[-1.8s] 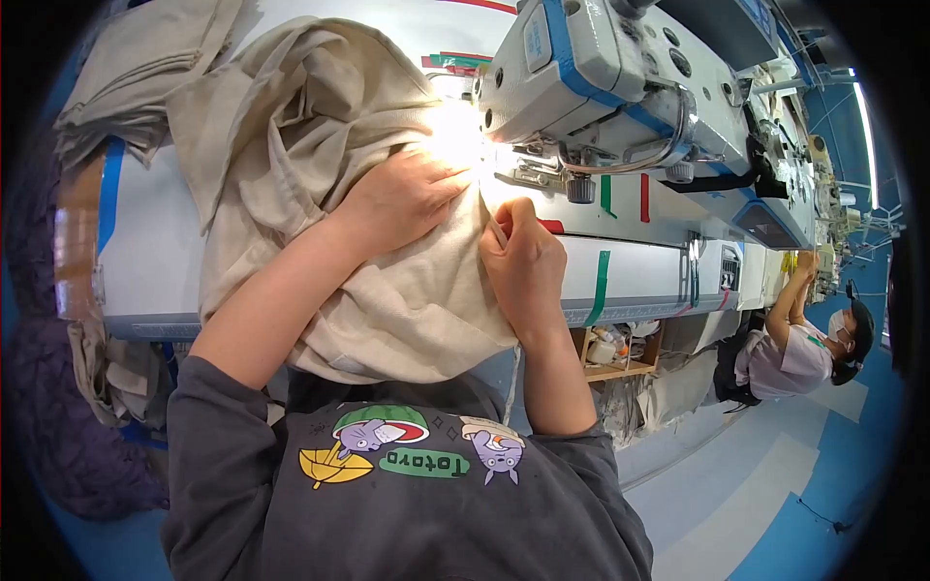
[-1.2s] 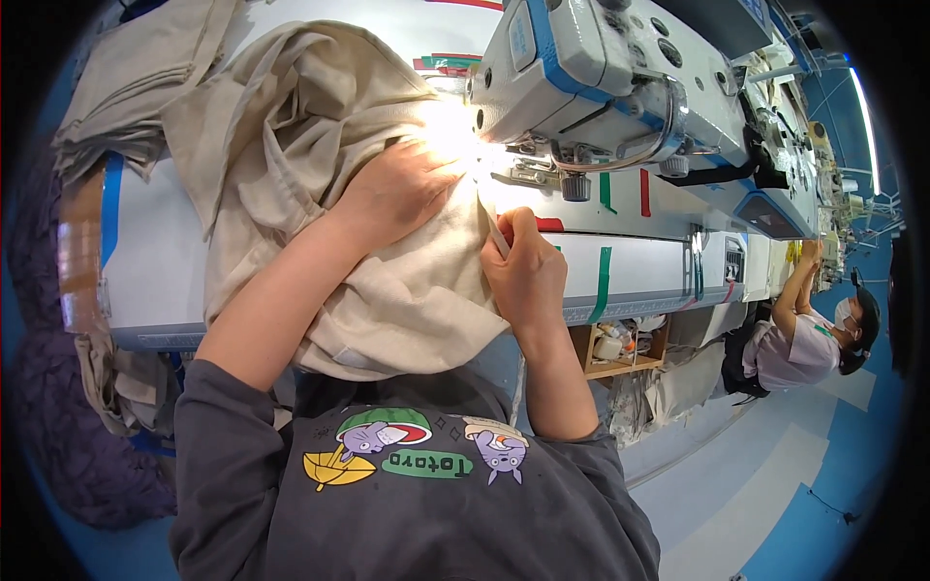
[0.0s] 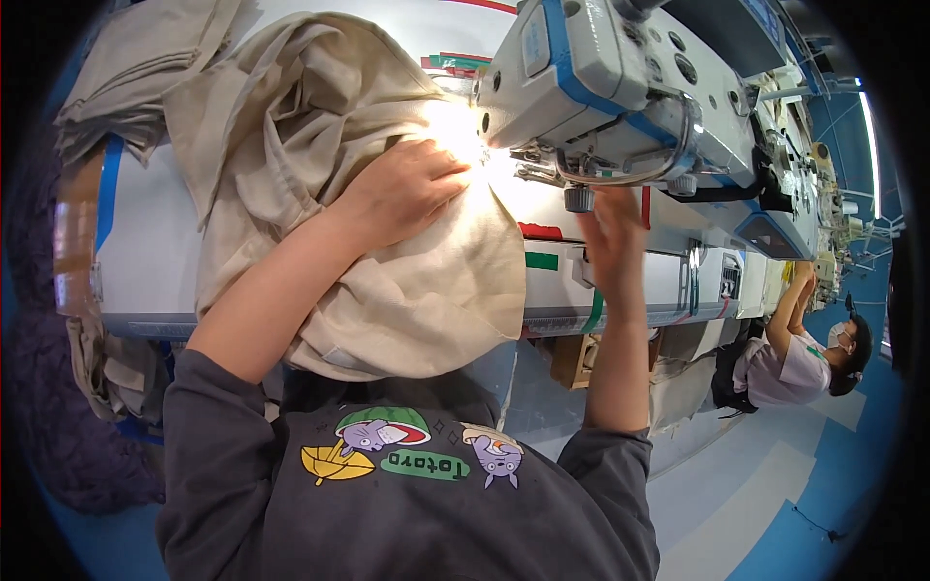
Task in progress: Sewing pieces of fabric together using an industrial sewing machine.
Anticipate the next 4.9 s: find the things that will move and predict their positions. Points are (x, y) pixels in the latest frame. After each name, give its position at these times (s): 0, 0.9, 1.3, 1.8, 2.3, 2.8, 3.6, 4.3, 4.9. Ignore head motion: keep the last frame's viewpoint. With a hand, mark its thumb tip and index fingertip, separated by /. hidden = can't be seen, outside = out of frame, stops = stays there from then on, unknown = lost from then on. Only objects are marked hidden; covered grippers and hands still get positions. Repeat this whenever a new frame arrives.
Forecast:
beige fabric garment: (353, 199) (350, 196) (349, 195) (344, 196) (352, 206) (344, 222) (347, 210) stops
left hand: (444, 195)/(468, 177) (448, 201)/(486, 171) (451, 204)/(488, 177) (401, 188)/(421, 165) (414, 274)/(459, 236) (463, 323)/(442, 314) (450, 223)/(477, 197) (463, 223)/(495, 193) (457, 224)/(484, 195)
right hand: (570, 204)/(575, 200) (481, 207)/(490, 205) (480, 213)/(487, 212) (455, 311)/(471, 279) (444, 373)/(429, 356) (458, 365)/(466, 356) (480, 268)/(489, 268) (477, 284)/(478, 257) (475, 263)/(478, 240)

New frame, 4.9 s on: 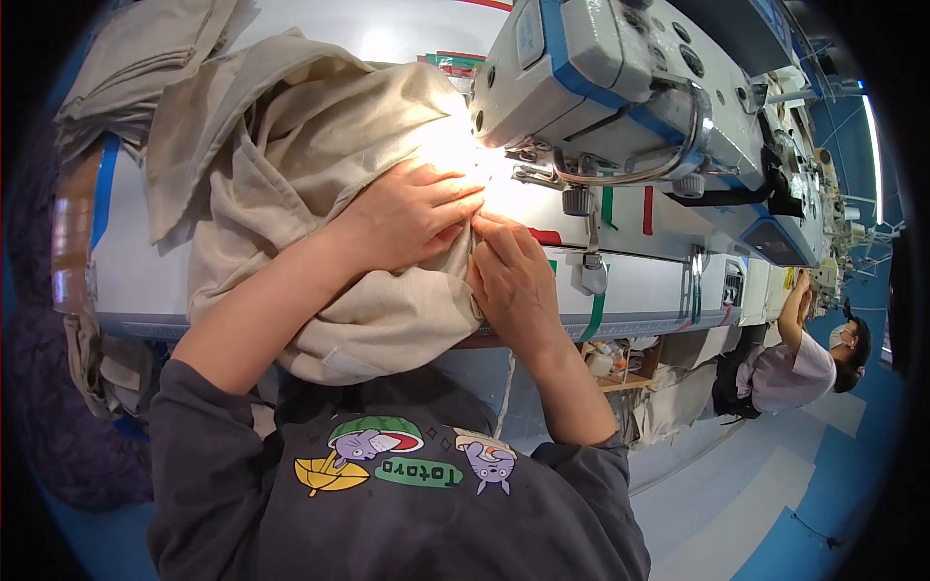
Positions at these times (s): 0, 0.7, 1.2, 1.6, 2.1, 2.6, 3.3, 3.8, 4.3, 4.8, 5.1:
beige fabric garment: (334, 208) (324, 199) (341, 229) (338, 243) (340, 231) (341, 238) (341, 218) (336, 219) (334, 215) (356, 219) (350, 223)
metal swing-arm hem guide: (591, 270) (591, 270) (591, 270) (591, 270) (591, 270) (591, 270) (591, 270) (594, 268) (517, 208) (517, 208) (527, 177)
left hand: (452, 228)/(480, 198) (392, 209)/(409, 164) (389, 265)/(430, 226) (362, 267)/(394, 206) (440, 378)/(415, 367) (446, 254)/(453, 241) (443, 238)/(469, 215) (448, 238)/(474, 224) (446, 246)/(484, 206) (483, 249)/(500, 234) (461, 270)/(490, 237)
right hand: (471, 268)/(474, 244) (426, 354)/(438, 322) (417, 411)/(392, 392) (420, 400)/(435, 391) (420, 428)/(428, 420) (453, 344)/(474, 362) (453, 331)/(477, 352) (587, 277)/(607, 243) (484, 289)/(470, 263) (526, 300)/(517, 284) (527, 211)/(549, 167)

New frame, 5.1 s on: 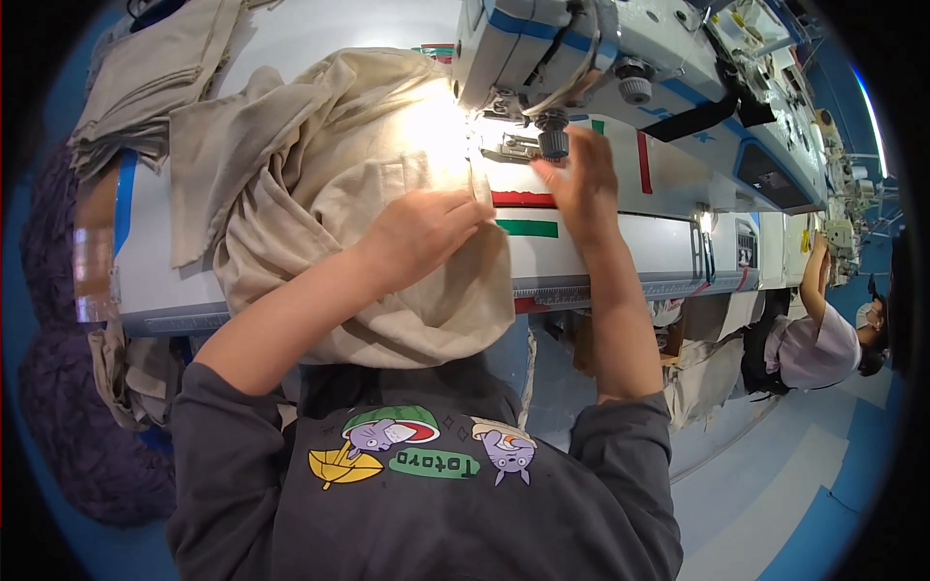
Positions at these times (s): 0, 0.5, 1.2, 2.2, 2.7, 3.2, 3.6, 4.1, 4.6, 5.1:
beige fabric garment: (356, 203) (350, 201) (345, 173) (349, 220) (355, 213) (358, 203) (360, 201) (355, 190) (352, 183) (329, 159)
left hand: (465, 240)/(489, 205) (401, 187)/(403, 143) (397, 137)/(404, 99) (391, 220)/(404, 174) (448, 203)/(468, 176) (451, 194)/(469, 169) (446, 196)/(471, 174) (449, 184)/(464, 165) (444, 197)/(464, 176) (445, 156)/(442, 145)
right hand: (525, 182)/(539, 136) (484, 308)/(478, 310) (484, 269)/(484, 273) (450, 381)/(438, 373) (465, 382)/(449, 367) (466, 370)/(450, 355) (466, 361)/(453, 346) (467, 332)/(452, 317) (468, 306)/(450, 290) (464, 268)/(446, 256)

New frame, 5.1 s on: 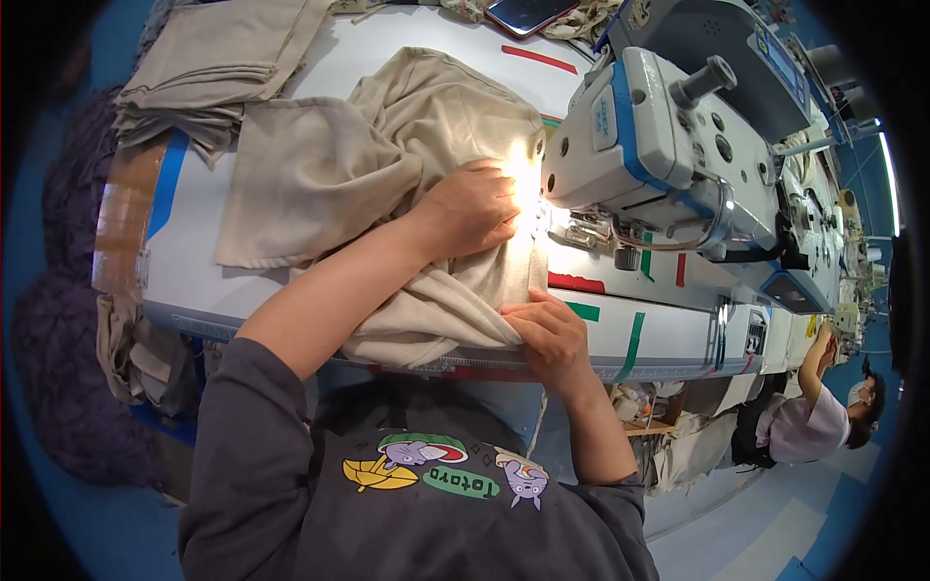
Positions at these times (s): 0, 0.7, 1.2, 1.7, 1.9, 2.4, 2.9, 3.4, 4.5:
beige fabric garment: (400, 203) (414, 239) (406, 205) (406, 207) (403, 212) (403, 211) (403, 218) (403, 211) (410, 180)
metal swing-arm hem guide: (581, 234) (581, 234) (581, 234) (581, 234) (586, 226) (623, 318) stops
left hand: (511, 224)/(511, 214) (464, 256)/(473, 207) (472, 203)/(481, 163) (480, 306)/(504, 261) (480, 297)/(494, 244) (489, 294)/(505, 268) (491, 287)/(526, 274) (507, 166)/(514, 154) (526, 110)/(500, 102)
right hand: (509, 334)/(498, 322) (498, 380)/(487, 370) (502, 340)/(501, 326) (531, 307)/(531, 286) (556, 255)/(553, 226) (519, 330)/(506, 301) (516, 335)/(512, 327) (516, 320)/(513, 310) (530, 272)/(528, 262)

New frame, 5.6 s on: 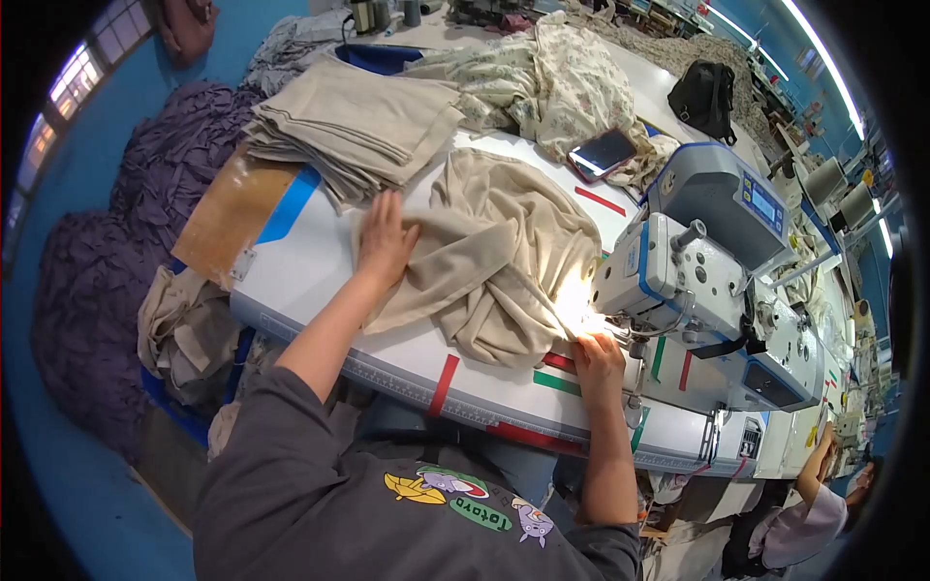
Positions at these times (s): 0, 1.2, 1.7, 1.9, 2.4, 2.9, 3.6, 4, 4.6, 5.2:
beige fabric garment: (494, 259) (436, 322) (425, 326) (416, 365) (368, 400) (507, 379) (516, 377) (518, 384) (522, 383) (524, 378)
left hand: (425, 220)/(409, 184) (473, 399)/(513, 380) (393, 246)/(410, 247) (313, 323)/(320, 316) (305, 282)/(317, 271) (522, 311)/(527, 305) (556, 330)/(565, 310) (537, 357)/(566, 338) (531, 371)/(569, 336) (540, 354)/(569, 327)
right hand: (576, 347)/(578, 338) (504, 398)/(504, 352) (456, 339)/(454, 320) (469, 403)/(453, 380) (558, 447)/(552, 418) (645, 393)/(648, 359) (546, 375)/(546, 361) (564, 387)/(563, 369) (572, 375)/(567, 355) (577, 357)/(573, 340)

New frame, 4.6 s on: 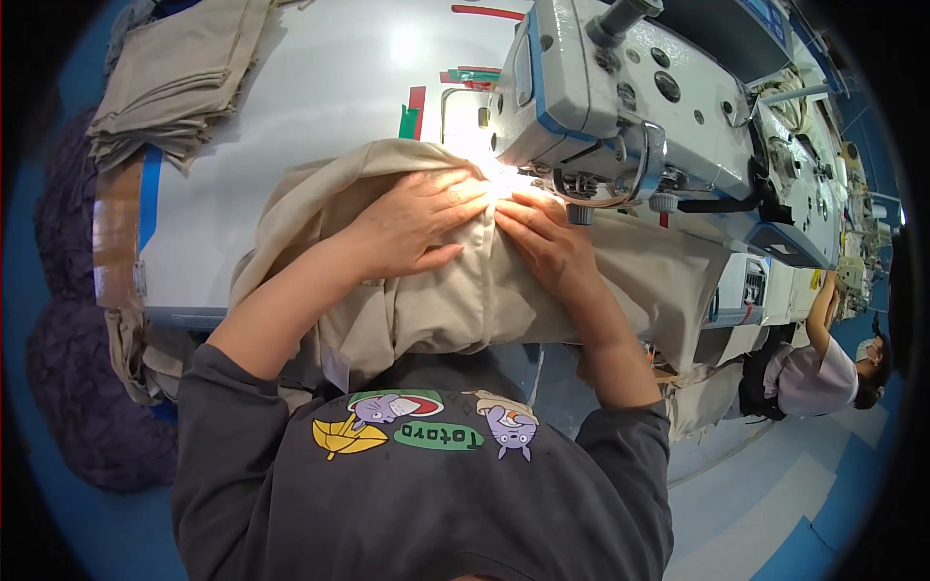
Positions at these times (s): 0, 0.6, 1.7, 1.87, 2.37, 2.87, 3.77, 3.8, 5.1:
beige fabric garment: (450, 269) (449, 262) (451, 254) (451, 256) (447, 253) (456, 259) (457, 236) (457, 235) (427, 200)
left hand: (457, 251)/(491, 194) (461, 225)/(489, 183) (464, 208)/(491, 165) (464, 213)/(493, 170) (464, 209)/(483, 178) (485, 279)/(501, 217) (471, 108)/(463, 93) (472, 105)/(462, 92) (470, 46)/(446, 45)
right hand: (515, 238)/(498, 216) (513, 216)/(500, 197) (585, 162)/(587, 137) (597, 164)/(593, 143) (511, 294)/(516, 276) (521, 334)/(517, 320) (502, 298)/(488, 281) (503, 295)/(488, 278) (497, 243)/(485, 225)

